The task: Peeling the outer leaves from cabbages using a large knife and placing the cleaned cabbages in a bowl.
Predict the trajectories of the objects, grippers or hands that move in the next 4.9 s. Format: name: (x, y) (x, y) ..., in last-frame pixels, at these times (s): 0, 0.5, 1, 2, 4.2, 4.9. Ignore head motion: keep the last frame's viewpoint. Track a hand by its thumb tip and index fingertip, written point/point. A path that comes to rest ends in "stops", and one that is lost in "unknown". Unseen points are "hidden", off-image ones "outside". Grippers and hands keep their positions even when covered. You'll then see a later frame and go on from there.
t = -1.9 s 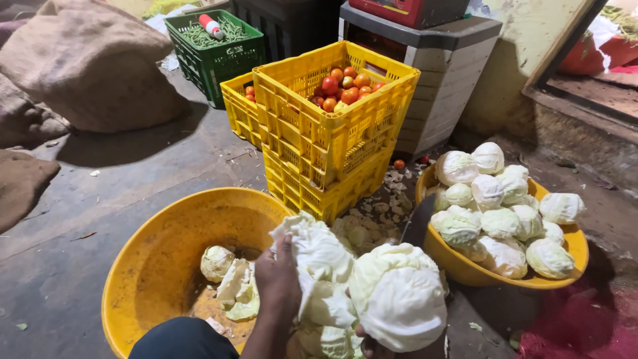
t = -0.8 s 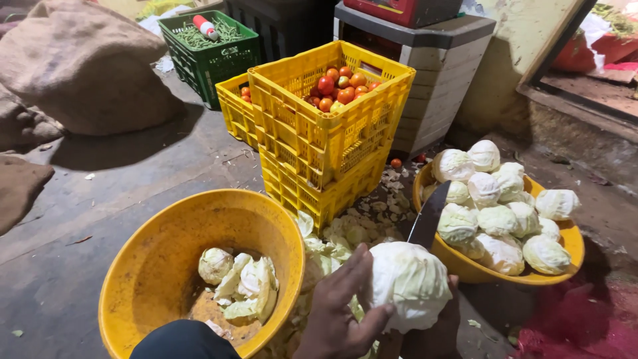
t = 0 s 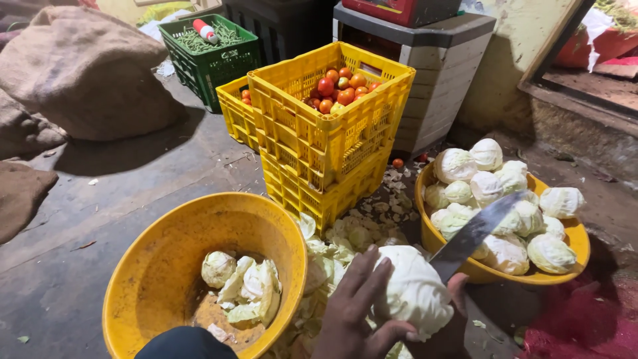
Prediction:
large pale cabbage: (409, 292) (411, 284) (409, 294) (389, 318) (399, 285) (396, 275)
large knife: (464, 244) (483, 240) (469, 240) (421, 245) hidden (473, 247)
left hand: (415, 337)/(383, 265) (402, 319)/(360, 243) (394, 318)/(373, 280) (345, 275)/(342, 256) (392, 310)/(367, 241) (371, 287)/(360, 266)
right hand: (476, 274)/(401, 258) (466, 283)/(417, 260) (466, 282)/(412, 265) (424, 286)/(387, 284) unknown

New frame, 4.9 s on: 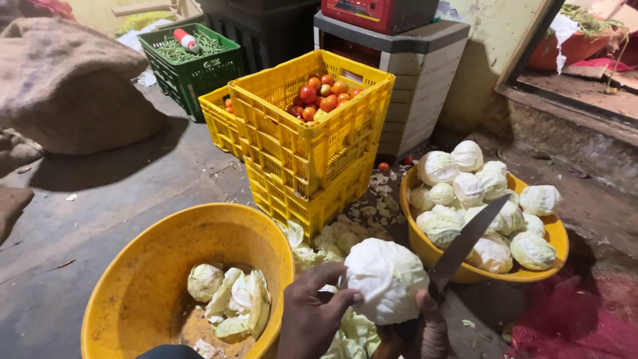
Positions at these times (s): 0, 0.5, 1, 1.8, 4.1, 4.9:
large pale cabbage: (385, 280) (380, 283) (402, 270) (357, 304) hidden (371, 301)
large knife: (459, 249) (455, 251) (481, 265) (414, 250) hidden (431, 241)
left hand: (359, 295)/(348, 273) (355, 298)/(341, 270) (383, 330)/(378, 320) (330, 304)/(334, 269) (342, 297)/(313, 244) (271, 267)/(252, 234)
right hand: (426, 292)/(396, 269) (419, 294)/(395, 269) (424, 283)/(401, 273) (398, 289)/(356, 284) unknown

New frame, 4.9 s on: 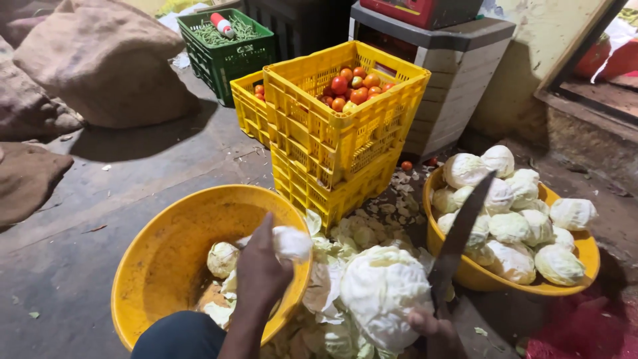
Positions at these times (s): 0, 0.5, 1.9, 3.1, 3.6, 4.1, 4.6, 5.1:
large pale cabbage: (387, 296) (375, 308) (388, 281) (383, 308) (380, 294) (376, 279) (366, 287) (457, 221)
large knife: (455, 242) (415, 255) (443, 252) (442, 250) hidden hidden hidden hidden
left hand: (291, 251)/(275, 218) (359, 270)/(364, 262) (394, 309)/(361, 245) (334, 266)/(334, 245) (339, 285)/(322, 234) (359, 277)/(362, 244) (342, 290)/(341, 255) (460, 214)/(438, 201)
right hand: (401, 320)/(394, 273) (396, 335)/(379, 267) (452, 291)/(396, 268) (422, 308)/(389, 285) unknown

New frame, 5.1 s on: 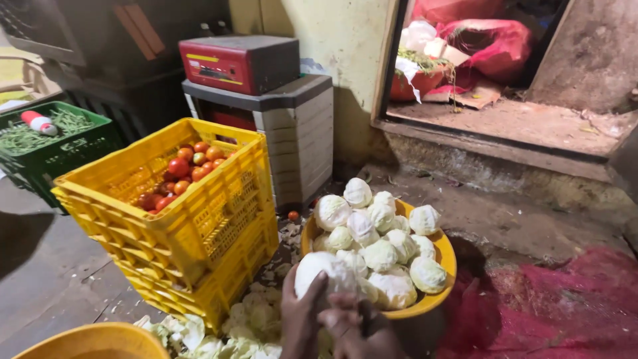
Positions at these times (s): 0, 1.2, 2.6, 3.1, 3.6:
left hand: (321, 275)/(305, 263) outside outside outside outside/(135, 345)
right hand: (331, 319)/(334, 303) (368, 306)/(357, 299) unknown

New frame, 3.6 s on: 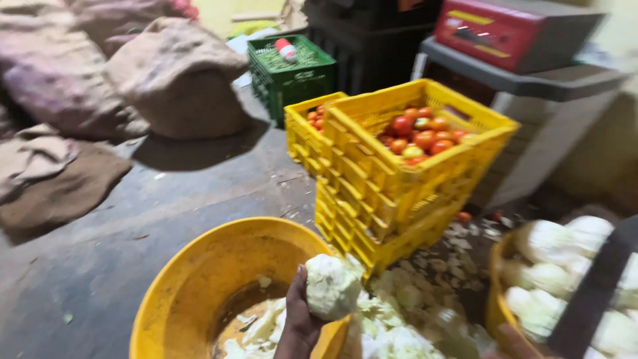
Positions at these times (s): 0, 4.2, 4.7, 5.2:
small greenish cabbage: (332, 286) (382, 332) (396, 339) outside
left hand: (300, 269)/(326, 267) (400, 335)/(354, 288) (381, 342)/(379, 294) (394, 358)/(419, 327)

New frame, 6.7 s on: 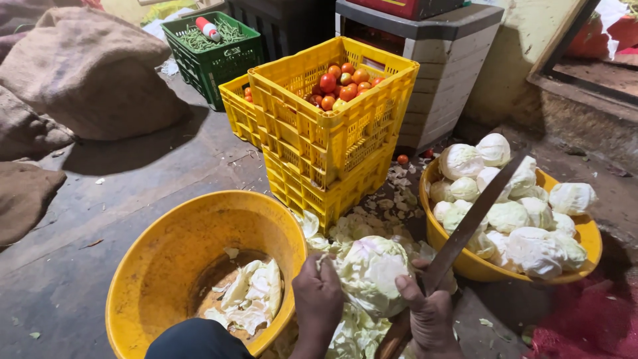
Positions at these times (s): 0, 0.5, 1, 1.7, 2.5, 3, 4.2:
large knife: (461, 237) (429, 230) (426, 240) (449, 247) (399, 237) (444, 223) (463, 237)
small greenish cabbage: (376, 275) (388, 306) (379, 303) (379, 291) (369, 329) (365, 280) (374, 272)
left hand: (327, 261)/(334, 259) (335, 254)/(344, 252) (379, 317)/(360, 248) (365, 271)/(357, 257) (327, 252)/(295, 229) (343, 269)/(345, 259) (332, 269)/(335, 259)
right hand: (398, 283)/(413, 260) (420, 303)/(391, 294) (410, 290)/(403, 274) (396, 286)/(394, 281) (408, 310)/(375, 299) (414, 267)/(396, 269) (369, 294)/(398, 254)

